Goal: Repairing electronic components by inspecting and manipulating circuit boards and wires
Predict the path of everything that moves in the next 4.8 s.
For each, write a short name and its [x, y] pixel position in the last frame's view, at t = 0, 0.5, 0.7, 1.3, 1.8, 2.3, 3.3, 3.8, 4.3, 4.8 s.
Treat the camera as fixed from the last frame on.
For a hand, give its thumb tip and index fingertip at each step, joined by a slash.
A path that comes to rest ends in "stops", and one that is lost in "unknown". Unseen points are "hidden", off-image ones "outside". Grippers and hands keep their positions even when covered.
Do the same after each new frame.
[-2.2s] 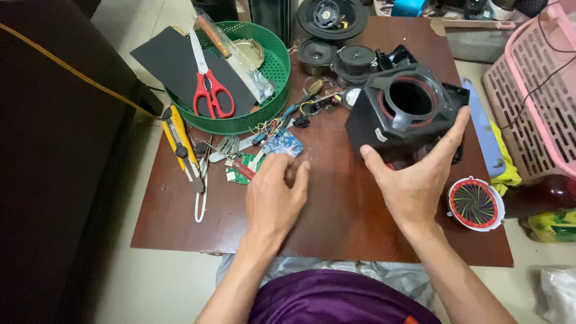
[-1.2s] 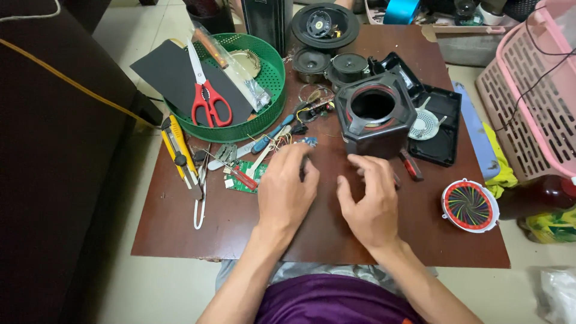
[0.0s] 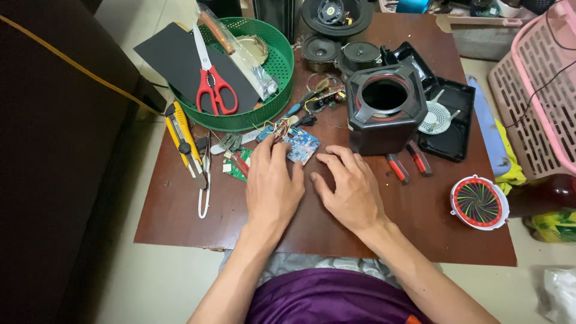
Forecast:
blue circuit board: [301, 145] [308, 151] [330, 171] [319, 176] [322, 164] [323, 168] stops
yellow and red wire bundle: [282, 129] [305, 140] [325, 154] [315, 150] [328, 142] [321, 140] [319, 148] stops
metal tweezers: [280, 142] [280, 142] [280, 142] [284, 141] [288, 198] [297, 187] [307, 200] stops
left hand: [297, 166]/[288, 148] [295, 170]/[305, 160] [309, 174]/[319, 174] [278, 163]/[273, 154] [304, 197]/[315, 187] [313, 181]/[312, 172] [320, 184]/[316, 184] stops
right hand: [315, 174]/[319, 158] [321, 174]/[337, 129] [324, 179]/[328, 147] [315, 188]/[322, 155] [318, 181]/[313, 162] [317, 180]/[327, 144] stops

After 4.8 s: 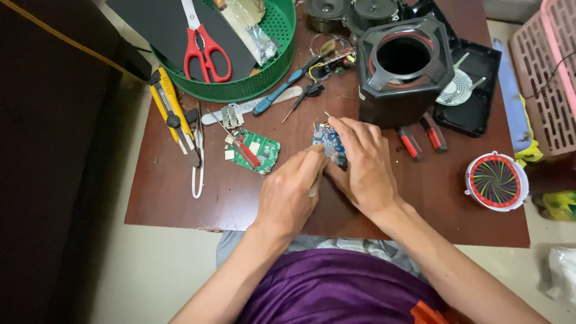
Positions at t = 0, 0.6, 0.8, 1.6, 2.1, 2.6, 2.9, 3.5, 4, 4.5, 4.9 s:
blue circuit board: [329, 144] [330, 144] [328, 145] [330, 152] [325, 155] [319, 149] [325, 147] [314, 131] [324, 120] [320, 130] [323, 135]
yellow and red wire bundle: [323, 119] [324, 118] [323, 119] [343, 121] [351, 135] [344, 144] [349, 149] [342, 139] [349, 112] hidden hidden
metal tweezers: [315, 184] [314, 191] [309, 184] [287, 155] [289, 154] [286, 156] [291, 155] [302, 134] [311, 119] [306, 118] hidden
left hand: [322, 164]/[323, 163] [321, 170]/[325, 171] [316, 159]/[316, 161] [312, 147]/[308, 150] [311, 146]/[308, 148] [306, 141]/[306, 141] [313, 148]/[310, 144] [278, 115]/[308, 134] [327, 129]/[321, 124] [315, 131]/[312, 137] [331, 139]/[323, 129]
right hand: [322, 158]/[332, 119] [323, 160]/[330, 119] [322, 159]/[331, 119] [315, 168]/[341, 125] [347, 150]/[357, 154] [336, 155]/[345, 156] [350, 146]/[350, 152] [351, 125]/[343, 136] [340, 138]/[330, 126] [334, 138]/[340, 137] [338, 141]/[341, 147]

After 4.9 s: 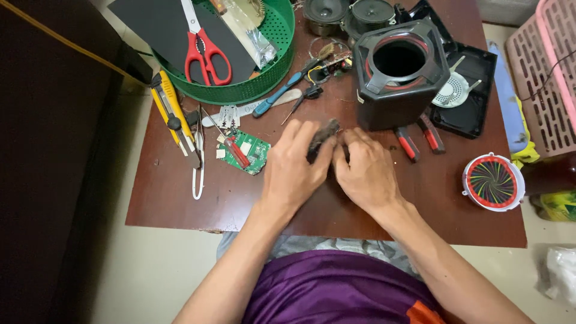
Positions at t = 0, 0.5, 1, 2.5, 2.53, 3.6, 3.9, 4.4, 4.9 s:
blue circuit board: [323, 137] [325, 135] [320, 131] [325, 159] [325, 159] [328, 155] [333, 135] [323, 141] [323, 141]
yellow and red wire bundle: hidden hidden hidden [336, 129] [333, 129] [265, 15] stops
metal tweezers: hidden hidden hidden hidden hidden [333, 48] [263, 77] [275, 104] [276, 109]
small circuit boards wired together: [330, 69] [330, 69] [330, 69] [330, 69] [330, 69] [344, 66] [306, 92] [309, 126] [315, 124]
left hand: [330, 141]/[323, 131] [327, 144]/[317, 144] [326, 140]/[313, 140] [310, 123]/[307, 108] [312, 123]/[312, 109] [328, 65]/[322, 61] [288, 93]/[289, 95] [303, 109]/[307, 124] [303, 122]/[305, 113]
right hand: [338, 143]/[340, 149] [337, 140]/[340, 150] [339, 141]/[337, 153] [347, 116]/[338, 126] [345, 115]/[336, 124] [320, 168]/[328, 144] [328, 148]/[336, 130] [329, 127]/[326, 113] [334, 127]/[331, 118]

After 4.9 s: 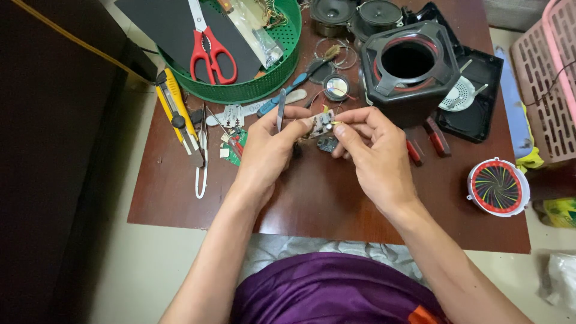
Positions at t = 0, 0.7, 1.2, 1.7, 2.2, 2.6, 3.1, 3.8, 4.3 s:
blue circuit board: [328, 143] [328, 143] [328, 143] [331, 136] [332, 135] [333, 136] [329, 131] [323, 123] [327, 113]
metal tweezers: [281, 110] [290, 115] [291, 110] [295, 143] [299, 170] stops
small circuit boards wired together: [320, 125] [322, 134] [331, 150] [339, 152] [339, 153] [340, 153] [339, 151] [338, 131] [335, 125]
double-edge razor blade: [233, 116] [233, 116] [233, 116] [233, 116] [233, 116] [234, 114] [227, 102] hidden hidden
left hand: [309, 123]/[310, 114] [309, 128]/[316, 125] [294, 121]/[298, 120] [311, 159]/[303, 153] [234, 119]/[228, 119] [229, 119]/[219, 117] [225, 111]/[221, 109] [337, 149]/[337, 146] [322, 135]/[320, 135]
right hand: [339, 128]/[336, 119] [345, 128]/[342, 124] [346, 148]/[342, 132] [350, 149]/[349, 131] [348, 146]/[355, 137] [352, 147]/[352, 146] [346, 144]/[349, 146] [338, 147]/[339, 143] [334, 142]/[332, 136]

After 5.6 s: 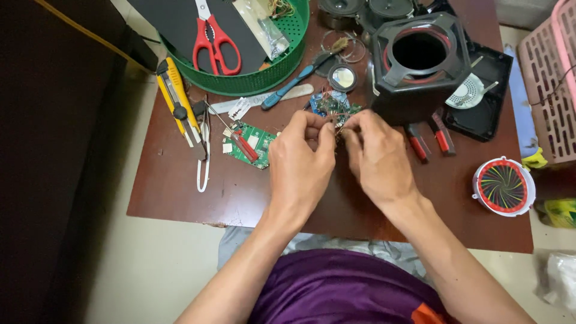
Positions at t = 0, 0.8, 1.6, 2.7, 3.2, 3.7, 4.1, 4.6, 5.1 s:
left hand: [329, 129]/[327, 128] [331, 134]/[330, 134] [334, 142]/[331, 142] [336, 147]/[334, 145] [335, 147]/[334, 143] [332, 149]/[331, 145] [332, 148]/[331, 151] stops
right hand: [347, 130]/[345, 129] [338, 143]/[335, 121] [345, 146]/[349, 138] [346, 150]/[346, 148] stops

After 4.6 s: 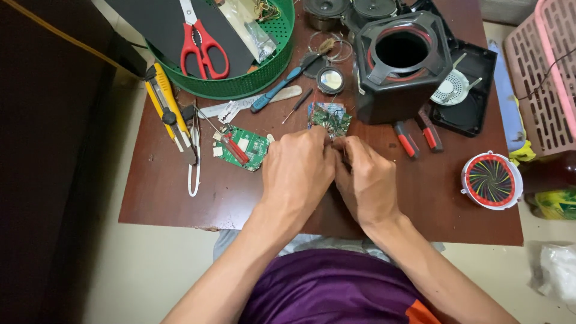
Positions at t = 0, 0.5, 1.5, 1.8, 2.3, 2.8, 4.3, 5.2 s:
small circuit boards wired together: [333, 128] [331, 128] [332, 139] [339, 145] [340, 147] [338, 148] [348, 162] [350, 159]
left hand: [323, 150]/[321, 152] [319, 149]/[322, 153] [340, 156]/[329, 136] [337, 166]/[337, 149] [341, 160]/[328, 159] [335, 164]/[330, 150] [365, 180]/[348, 157] [308, 163]/[297, 152]
right hand: [333, 149]/[335, 149] [333, 151]/[334, 149] [349, 140]/[347, 136] [352, 149]/[349, 151] [355, 160]/[352, 173] [346, 151]/[341, 161] [366, 148]/[358, 153] [368, 151]/[366, 152]

